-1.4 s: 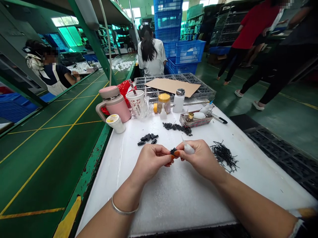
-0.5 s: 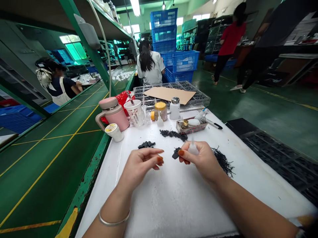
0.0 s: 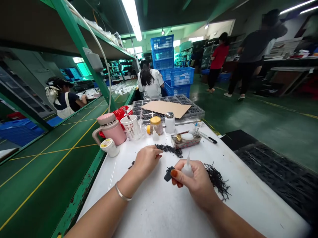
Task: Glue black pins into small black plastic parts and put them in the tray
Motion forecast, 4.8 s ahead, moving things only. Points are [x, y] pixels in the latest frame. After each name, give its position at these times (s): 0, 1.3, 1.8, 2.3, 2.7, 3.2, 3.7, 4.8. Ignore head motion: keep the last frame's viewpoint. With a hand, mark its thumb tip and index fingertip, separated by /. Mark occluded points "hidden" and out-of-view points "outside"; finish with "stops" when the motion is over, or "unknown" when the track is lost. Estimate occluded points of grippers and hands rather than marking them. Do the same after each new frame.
small white glue bottle: [187, 170] [188, 164] [188, 162] [188, 163] [169, 163] [174, 164] [175, 170] [174, 173]
small black plastic part: [169, 174] [171, 166] [171, 164] [171, 162] [154, 171] [159, 172] [158, 175] [158, 175]
right hand: [168, 173]/[174, 181] [171, 164]/[176, 167] [172, 161]/[177, 164] [171, 161]/[176, 167] [152, 172]/[159, 176] [160, 168]/[164, 175] [157, 176]/[164, 181] [158, 174]/[166, 184]

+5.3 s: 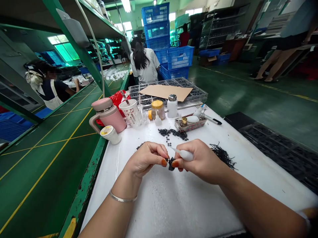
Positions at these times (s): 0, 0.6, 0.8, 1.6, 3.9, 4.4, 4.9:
small white glue bottle: [185, 155] [184, 166] [182, 168] [177, 166] [184, 142] [303, 167] [238, 193]
small black plastic part: [171, 163] [174, 179] [173, 180] [167, 177] [170, 145] [266, 168] [217, 196]
left hand: [170, 164]/[167, 158] [168, 183]/[175, 160] [168, 184]/[173, 162] [163, 180]/[173, 155] unknown
right hand: [173, 163]/[180, 169] [179, 177]/[176, 184] [176, 179]/[176, 186] [169, 175]/[165, 178] [171, 146]/[175, 145] [273, 170]/[272, 171] [227, 197]/[227, 199]

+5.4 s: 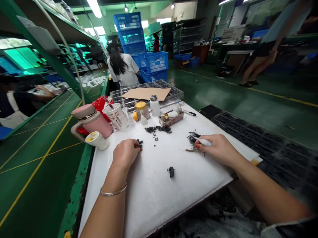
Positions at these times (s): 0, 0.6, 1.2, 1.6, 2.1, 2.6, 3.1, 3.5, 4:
small white glue bottle: [205, 142] [194, 145] [192, 130] [164, 130] [162, 140] [164, 141] [163, 142] [166, 135] [163, 137]
small black plastic part: [138, 145] [149, 137] [149, 137] [147, 138] [149, 138] [151, 138] [151, 137] [153, 134] [152, 133]
left hand: [139, 148]/[139, 147] [153, 140]/[148, 136] [151, 140]/[151, 136] [150, 140]/[150, 137] [153, 141]/[151, 138] [153, 141]/[152, 138] [153, 141]/[152, 137] [156, 137]/[153, 135] [157, 138]/[153, 133]
right hand: [196, 145]/[196, 148] [194, 146]/[192, 148] [186, 131]/[181, 130] [153, 135]/[152, 136] [160, 137]/[153, 139] [160, 138]/[154, 140] [160, 138]/[154, 141] [161, 134]/[159, 137] [163, 136]/[157, 137]

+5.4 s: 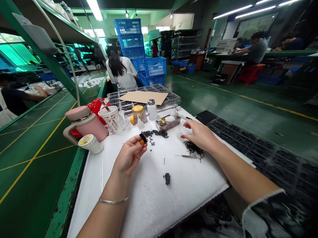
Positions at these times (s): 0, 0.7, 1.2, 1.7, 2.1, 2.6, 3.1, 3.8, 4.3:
small white glue bottle: [182, 132] [177, 139] [177, 139] [177, 139] [177, 139] [177, 139] [177, 139] [177, 139] [174, 143]
small black plastic part: [143, 138] [149, 146] [153, 148] [156, 144] [157, 144] [158, 145] [157, 144] [139, 136] [142, 138]
thin metal pick tool: [187, 156] [177, 154] [168, 156] [170, 150] [171, 146] [169, 148] [169, 152] [185, 162] [183, 159]
left hand: [146, 142]/[144, 137] [152, 149]/[150, 145] [156, 151]/[154, 148] [158, 147]/[157, 144] [157, 147]/[157, 143] [157, 148]/[161, 145] [155, 147]/[158, 144] [143, 139]/[140, 135] [146, 143]/[144, 137]
right hand: [181, 136]/[183, 129] [181, 155]/[177, 155] [168, 157]/[163, 159] [166, 149]/[166, 155] [167, 149]/[168, 145] [167, 144]/[167, 154] [167, 150]/[170, 160] [187, 160]/[187, 160] [176, 143]/[171, 145]

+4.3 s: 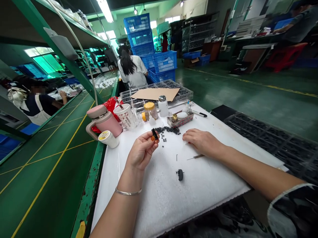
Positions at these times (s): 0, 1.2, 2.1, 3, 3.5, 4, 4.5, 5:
small white glue bottle: [187, 139] [195, 152] [178, 128] [172, 136] [183, 119] [182, 119] [179, 120] [177, 121]
small black plastic part: [155, 134] [158, 136] [156, 136] [163, 137] [161, 135] [161, 134] [163, 137] [163, 137]
left hand: [158, 139]/[157, 133] [161, 140]/[159, 135] [159, 140]/[157, 135] [165, 141]/[163, 138] [161, 136]/[159, 136] [162, 137]/[160, 136] [164, 139]/[162, 139] [165, 140]/[163, 139]
right hand: [189, 139]/[184, 141] [187, 155]/[186, 156] [170, 138]/[167, 139] [169, 141]/[168, 140] [172, 124]/[173, 121] [178, 125]/[181, 121] [179, 123]/[179, 124] [178, 124]/[178, 125]

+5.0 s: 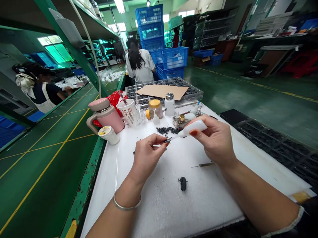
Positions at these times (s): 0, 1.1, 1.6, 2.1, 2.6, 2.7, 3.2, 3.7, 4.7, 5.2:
small white glue bottle: [194, 128] [199, 124] [191, 129] [184, 133] [184, 138] [184, 138] [196, 128] [191, 131] [187, 143] [187, 143]
small black plastic part: [168, 139] [168, 140] [170, 143] [170, 141] [170, 141] [170, 140] [180, 133] [176, 137] [171, 151] [170, 151]
left hand: [170, 143]/[167, 141] [169, 142]/[167, 141] [170, 144]/[169, 141] [168, 139]/[168, 139] [171, 145]/[169, 146] [172, 145]/[169, 146] [164, 146]/[166, 146] [162, 149]/[165, 150] [165, 143]/[163, 141] [167, 145]/[164, 143]
right hand: [188, 129]/[188, 129] [196, 123]/[195, 123] [173, 137]/[172, 139] [172, 140]/[176, 136] [170, 143]/[174, 144] [170, 143]/[173, 145] [182, 130]/[185, 135] [177, 134]/[180, 138] [171, 150]/[178, 154] [171, 151]/[177, 154]

